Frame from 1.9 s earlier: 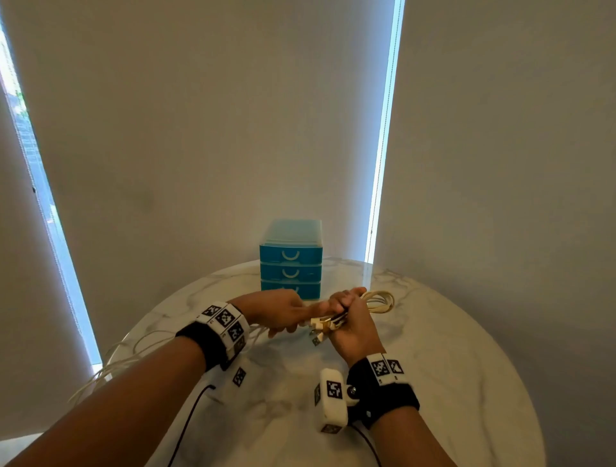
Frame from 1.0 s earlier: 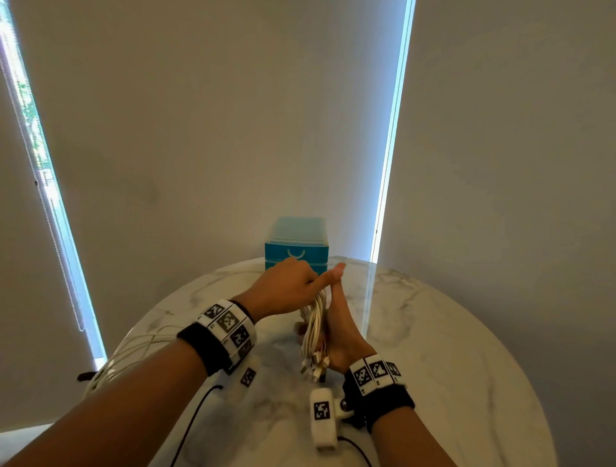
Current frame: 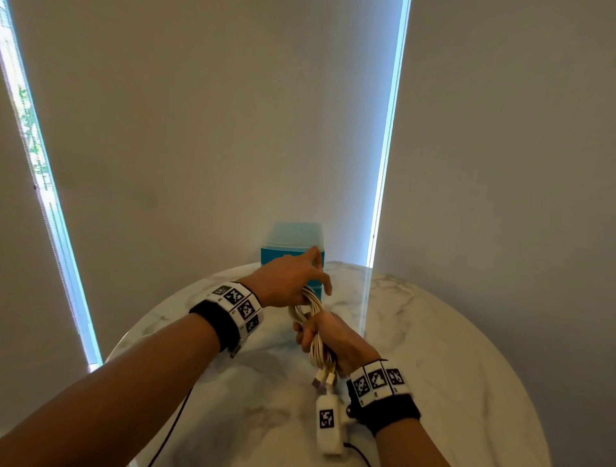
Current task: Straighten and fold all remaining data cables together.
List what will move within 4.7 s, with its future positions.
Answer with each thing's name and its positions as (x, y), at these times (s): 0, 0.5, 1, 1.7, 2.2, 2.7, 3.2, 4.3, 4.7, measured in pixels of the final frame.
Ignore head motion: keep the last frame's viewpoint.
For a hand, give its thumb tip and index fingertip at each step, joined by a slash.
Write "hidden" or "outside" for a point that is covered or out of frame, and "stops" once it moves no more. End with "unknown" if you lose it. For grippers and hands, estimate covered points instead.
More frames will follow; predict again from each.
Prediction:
bundle of data cables: (315, 332) (333, 309) (333, 317) (339, 309) (372, 303) (395, 302) (409, 303) (387, 281) (391, 259)
left hand: (309, 301)/(328, 292) (348, 268)/(340, 260) (331, 276)/(305, 271) (339, 257)/(329, 263) (359, 274)/(351, 302) (350, 310)/(344, 312) (313, 277)/(303, 293) (379, 324)/(379, 304) (317, 310)/(313, 322)
right hand: (307, 345)/(295, 327) (316, 313)/(310, 303) (309, 288)/(303, 329) (345, 272)/(321, 319) (388, 267)/(352, 300) (409, 276)/(391, 286) (450, 279)/(428, 286) (405, 245)/(384, 260) (430, 227)/(409, 243)

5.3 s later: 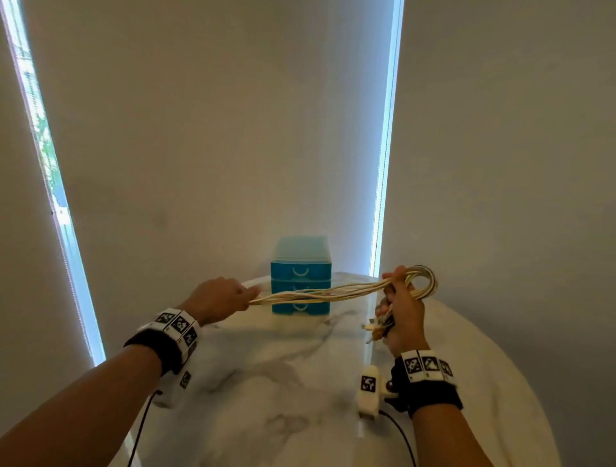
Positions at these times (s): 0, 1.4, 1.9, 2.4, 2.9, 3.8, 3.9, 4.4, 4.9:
bundle of data cables: (375, 289) (368, 303) (382, 319) (404, 312) (335, 344) (338, 332) (340, 332) (352, 326) (359, 326)
left hand: (260, 286)/(239, 313) (365, 335)/(353, 305) (338, 312)/(312, 334) (355, 317)/(323, 335) (348, 292)/(320, 307) (331, 292)/(333, 293) (334, 302)/(334, 301) (341, 287)/(336, 282) (347, 269)/(332, 302)
right hand: (399, 266)/(381, 279) (358, 286)/(344, 296) (386, 281)/(383, 305) (381, 276)/(386, 309) (304, 327)/(310, 344) (314, 330)/(311, 329) (318, 329)/(313, 325) (336, 300)/(318, 329) (359, 287)/(330, 319)

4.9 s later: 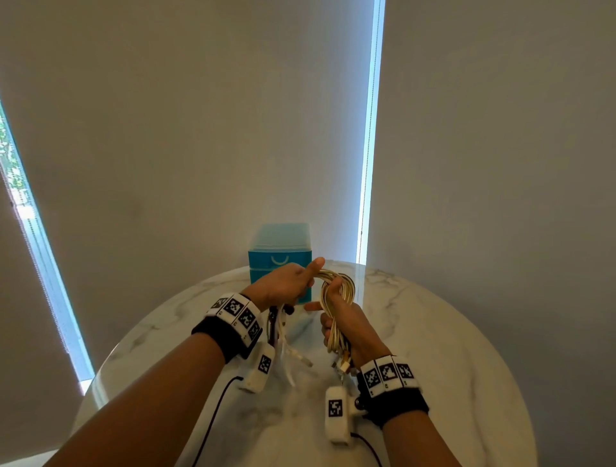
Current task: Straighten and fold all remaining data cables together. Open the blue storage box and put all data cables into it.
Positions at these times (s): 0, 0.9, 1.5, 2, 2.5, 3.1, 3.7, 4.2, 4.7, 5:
bundle of data cables: (336, 314) (352, 308) (331, 311) (329, 310) (354, 303) (372, 301) (343, 308) (335, 316) (352, 312) (348, 310)
left hand: (323, 256)/(308, 290) (340, 274)/(336, 311) (340, 275)/(364, 261) (343, 274)/(358, 263) (330, 318)/(326, 315) (344, 306)/(333, 291) (339, 268)/(321, 291) (331, 263)/(314, 287) (334, 274)/(327, 267) (328, 285)/(324, 280)
right hand: (335, 274)/(307, 307) (341, 272)/(334, 299) (305, 297)/(310, 292) (305, 295)/(307, 307) (351, 274)/(334, 282) (366, 277)/(357, 293) (342, 273)/(325, 309) (309, 306)/(318, 318) (335, 294)/(332, 303) (331, 289)/(328, 297)

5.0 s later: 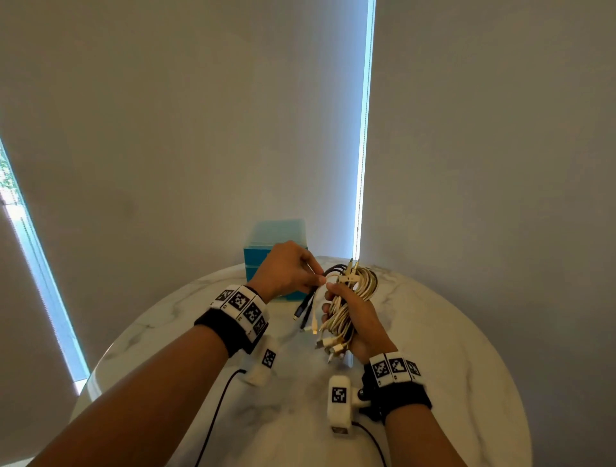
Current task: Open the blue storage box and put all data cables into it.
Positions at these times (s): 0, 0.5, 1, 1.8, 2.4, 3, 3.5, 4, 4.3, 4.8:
bundle of data cables: (345, 306) (335, 315) (316, 300) (344, 291) (267, 225) (271, 234) (279, 245) (273, 278) (277, 275) (278, 275)
blue plastic drawer: (262, 256) (262, 256) (284, 250) (264, 265) (185, 260) (181, 251) (200, 246) (182, 226) (201, 238) (232, 250)
left hand: (324, 282)/(320, 276) (322, 268)/(316, 273) (271, 272)/(274, 258) (249, 281)/(260, 251) (248, 267)/(272, 274) (246, 265)/(270, 275) (248, 265)/(267, 265) (251, 262)/(270, 264) (259, 266)/(276, 265) (278, 263)/(284, 267)
right hand: (327, 286)/(325, 293) (311, 301)/(310, 306) (300, 289)/(298, 291) (334, 277)/(332, 274) (246, 235)/(238, 229) (257, 253)/(248, 246) (266, 263)/(260, 260) (278, 295)/(241, 258) (287, 285)/(273, 246) (283, 281)/(282, 266)

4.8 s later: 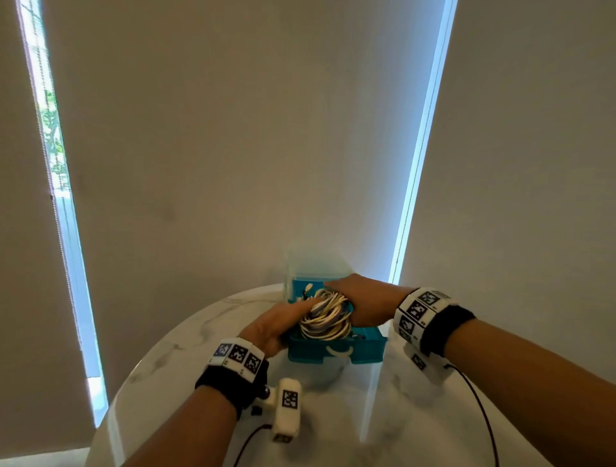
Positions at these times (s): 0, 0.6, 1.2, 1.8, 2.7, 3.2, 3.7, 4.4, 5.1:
bundle of data cables: (325, 315) (324, 306) (323, 307) (323, 306) (326, 298) (326, 298) (326, 300) (320, 288) (323, 284)
blue plastic drawer: (334, 325) (330, 320) (333, 319) (329, 320) (330, 310) (334, 308) (329, 312) (325, 299) (328, 293)
left hand: (328, 301)/(332, 306) (322, 290)/(301, 310) (314, 284)/(310, 312) (318, 274)/(313, 311) (312, 271)/(311, 258) (310, 273)/(314, 263) (310, 281)/(316, 268) (321, 286)/(317, 269) (319, 301)/(316, 271)
right hand: (330, 323)/(329, 304) (335, 301)/(349, 280) (328, 291)/(336, 297) (339, 360)/(322, 296) (343, 345)/(329, 295) (346, 342)/(333, 292) (339, 343)/(329, 291) (327, 312)/(329, 288) (343, 301)/(356, 286)

